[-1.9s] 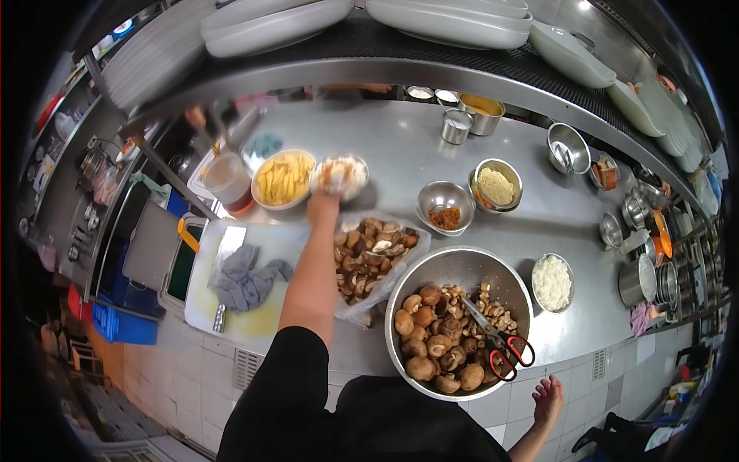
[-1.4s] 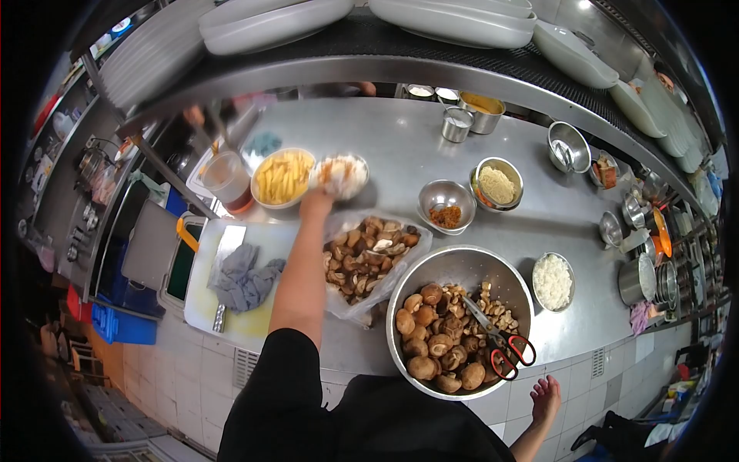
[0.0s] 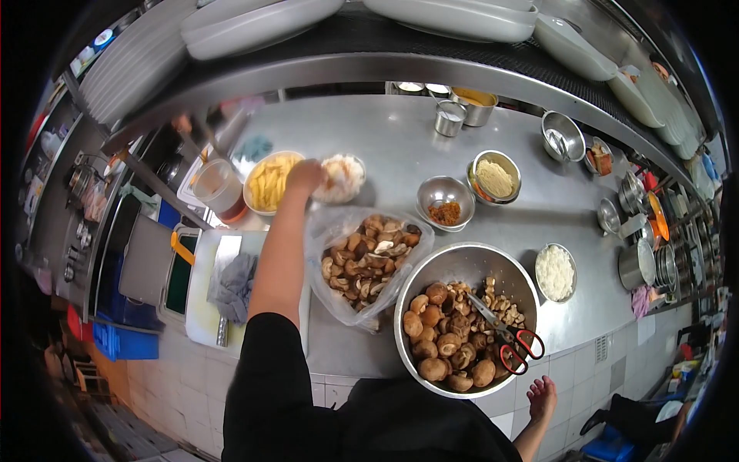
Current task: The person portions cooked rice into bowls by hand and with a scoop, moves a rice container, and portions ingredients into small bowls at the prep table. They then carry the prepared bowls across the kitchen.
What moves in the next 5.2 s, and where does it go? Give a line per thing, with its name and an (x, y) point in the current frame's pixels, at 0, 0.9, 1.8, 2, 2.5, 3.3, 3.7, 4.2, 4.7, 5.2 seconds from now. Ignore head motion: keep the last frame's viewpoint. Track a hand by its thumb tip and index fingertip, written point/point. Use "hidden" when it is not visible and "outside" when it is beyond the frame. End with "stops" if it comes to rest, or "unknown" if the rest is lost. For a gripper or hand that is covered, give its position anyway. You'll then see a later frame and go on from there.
steel bowl of seasoned rice: (338, 178) (332, 168) (612, 252) (610, 271) (600, 273) stops
small steel bowl with chili paste: (445, 203) (445, 203) (445, 203) (445, 203) (445, 203) (445, 203) (445, 203) (474, 215) (517, 247) (517, 247)
left hand: (320, 164)/(316, 163) (321, 178)/(316, 181) (611, 260)/(608, 259) (610, 276)/(607, 275) (604, 274)/(601, 274) (588, 341)/(581, 337) (552, 223)/(538, 215) (504, 225)/(488, 215) (628, 204)/(623, 198) (634, 192)/(628, 195)
right hand: (547, 376)/(546, 374) (502, 426)/(500, 426) (578, 406)/(575, 406) (596, 394)/(593, 394) (664, 329)/(661, 328) (655, 200)/(652, 193) (655, 215)/(652, 207) (660, 209)/(658, 204) (651, 209)/(650, 206) (656, 215)/(654, 212)

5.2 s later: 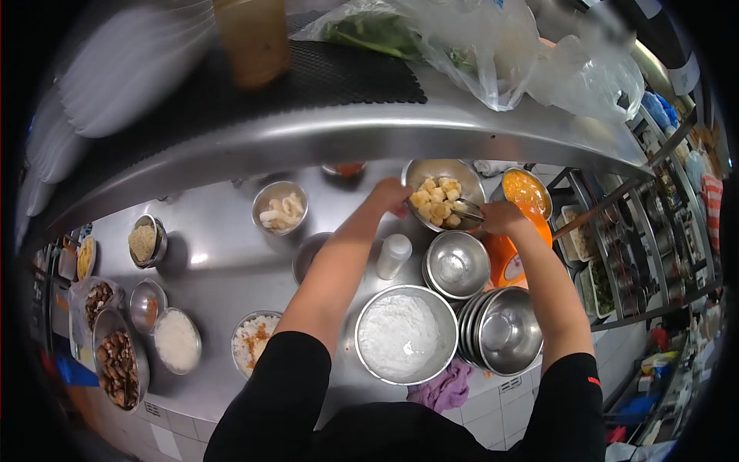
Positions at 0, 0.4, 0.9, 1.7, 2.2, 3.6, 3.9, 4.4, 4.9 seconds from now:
large steel mixing bowl: (443, 194) (430, 181) (333, 197) (94, 292) (99, 295) (280, 214) (438, 179) (444, 197) (408, 197)
metal tongs: (469, 211) (478, 197) (390, 216) (137, 290) (150, 306) (286, 249) (454, 196) (462, 207) (417, 205)
left hand: (411, 189)/(404, 196) (394, 167)/(389, 174) (261, 202)/(269, 205) (87, 303)/(86, 303) (88, 290)/(84, 288) (216, 209)/(220, 208) (396, 155)/(397, 155) (411, 188)/(407, 190) (371, 188)/(369, 188)
right hand: (488, 221)/(487, 215) (506, 210)/(505, 203) (425, 241)/(451, 236) (140, 303)/(144, 281) (151, 313)/(151, 292) (302, 277)/(321, 230) (478, 220)/(486, 195) (556, 211)/(556, 216) (548, 211)/(547, 207)

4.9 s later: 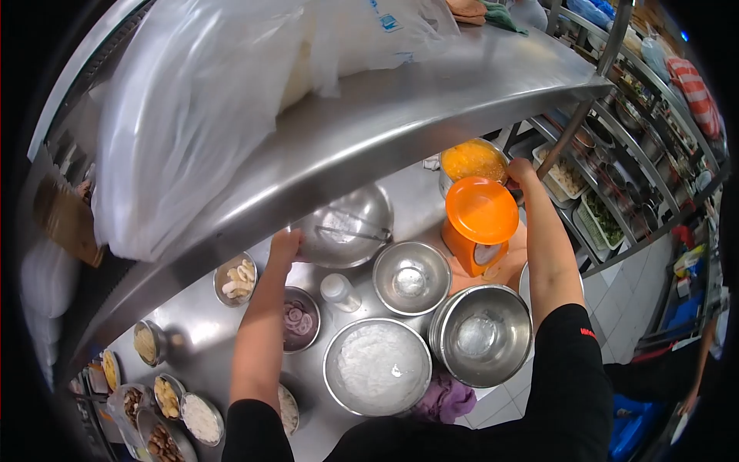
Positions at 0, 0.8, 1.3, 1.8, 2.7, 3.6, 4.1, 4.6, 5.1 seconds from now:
large steel mixing bowl: (342, 223) (309, 236) (283, 239) (249, 244) (230, 246) (405, 160) (386, 168) (387, 184) (387, 184)
metal tongs: (356, 226) (320, 233) hidden hidden hidden (413, 151) (399, 163) (396, 174) (396, 174)
steel pot of beaten egg: (475, 165) (458, 170) (424, 185) (376, 195) (315, 230) (310, 227) (310, 227) (315, 234) (317, 241)
left hand: (300, 232)/(300, 231) (267, 248)/(266, 250) (245, 246)/(247, 247) (210, 253)/(215, 254) (188, 251)/(196, 252) (367, 166)/(369, 162) (364, 184)/(364, 185) (267, 225)/(268, 234) (247, 215)/(260, 219)
right hand: (506, 171)/(505, 167) (494, 165)/(493, 170) (458, 163)/(457, 162) (412, 184)/(414, 182) (352, 214)/(353, 222) (561, 381)/(556, 357) (552, 385)/(541, 357) (349, 214)/(349, 217) (345, 211)/(344, 206)

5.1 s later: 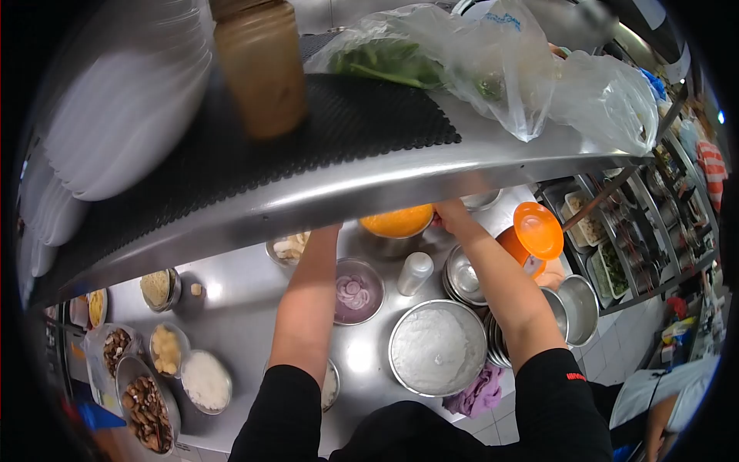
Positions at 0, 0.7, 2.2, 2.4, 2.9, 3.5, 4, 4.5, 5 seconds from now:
steel pot of beaten egg: (396, 222) (338, 202) (203, 260) (178, 229) stops
left hand: (336, 178)/(346, 185) (252, 160)/(264, 165) (155, 240)/(152, 233) (191, 289)/(194, 285) (159, 320)/(152, 310) (132, 330)/(147, 344) (310, 450)/(312, 457) outside outside
right hand: (429, 201)/(428, 196) (378, 145)/(376, 149) (219, 215)/(221, 216) (207, 213)/(208, 213) (188, 232)/(194, 222) (203, 329)/(200, 308) (394, 453)/(388, 452) outside (237, 450)/(244, 449)

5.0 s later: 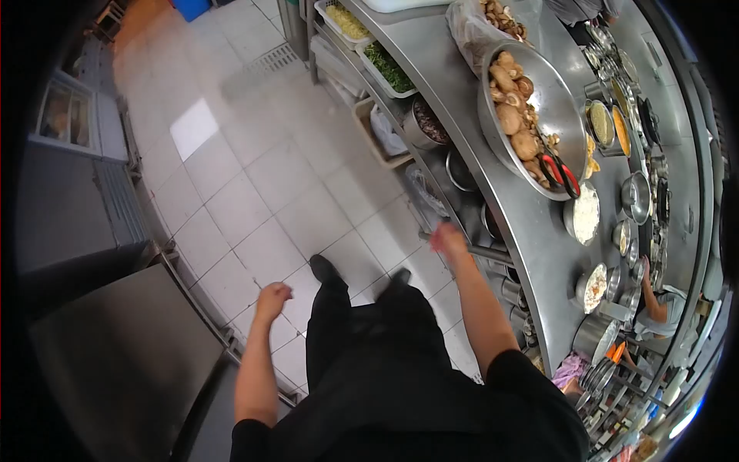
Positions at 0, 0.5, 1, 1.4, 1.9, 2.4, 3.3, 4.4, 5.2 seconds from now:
small steel bowl for diced meat: (462, 170) (462, 174) (402, 154) (389, 113) (385, 103) (383, 87) (382, 105) (306, 52) (305, 13)
small steel bowl for chopped vegetables: hidden hidden hidden hidden hidden hidden hidden (323, 108) (337, 64)
left hand: (286, 288)/(289, 289) (305, 226)/(306, 227) (397, 161)/(395, 156) (384, 133)/(378, 124) (381, 131)/(379, 120) (383, 112)/(381, 114) (373, 124)/(371, 129) (314, 93)/(321, 101) (320, 57)/(322, 62)
right hand: (437, 219)/(434, 225) (486, 183)/(489, 188) (432, 178)/(434, 181) (436, 106)/(449, 106) (434, 111)/(447, 111) (424, 124)/(432, 124) (474, 174)/(482, 175) (353, 117)/(361, 118) (348, 46)/(358, 52)

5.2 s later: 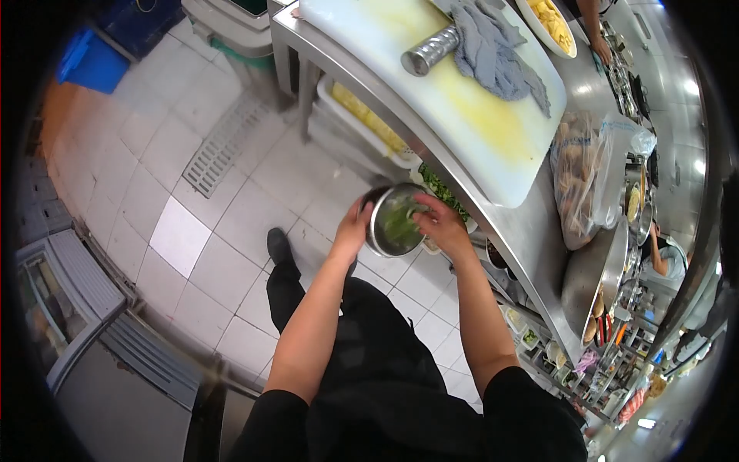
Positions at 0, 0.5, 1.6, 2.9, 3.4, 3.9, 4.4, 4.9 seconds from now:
small steel bowl for diced meat: (372, 206) (314, 161) (267, 122) hidden (702, 131) hidden hidden hidden
small steel bowl for chopped vegetables: (401, 219) (379, 206) (338, 170) (663, 146) (610, 100) (649, 103) stops
left hand: (367, 202)/(361, 194) (346, 186)/(348, 182) (307, 155)/(313, 155) (698, 110)/(671, 81) (580, 90)/(549, 91) unknown
right hand: (420, 204)/(423, 193) (399, 188)/(403, 173) (384, 125)/(390, 112) (686, 160)/(679, 154) (623, 114)/(618, 111) (655, 133)/(649, 127) unknown

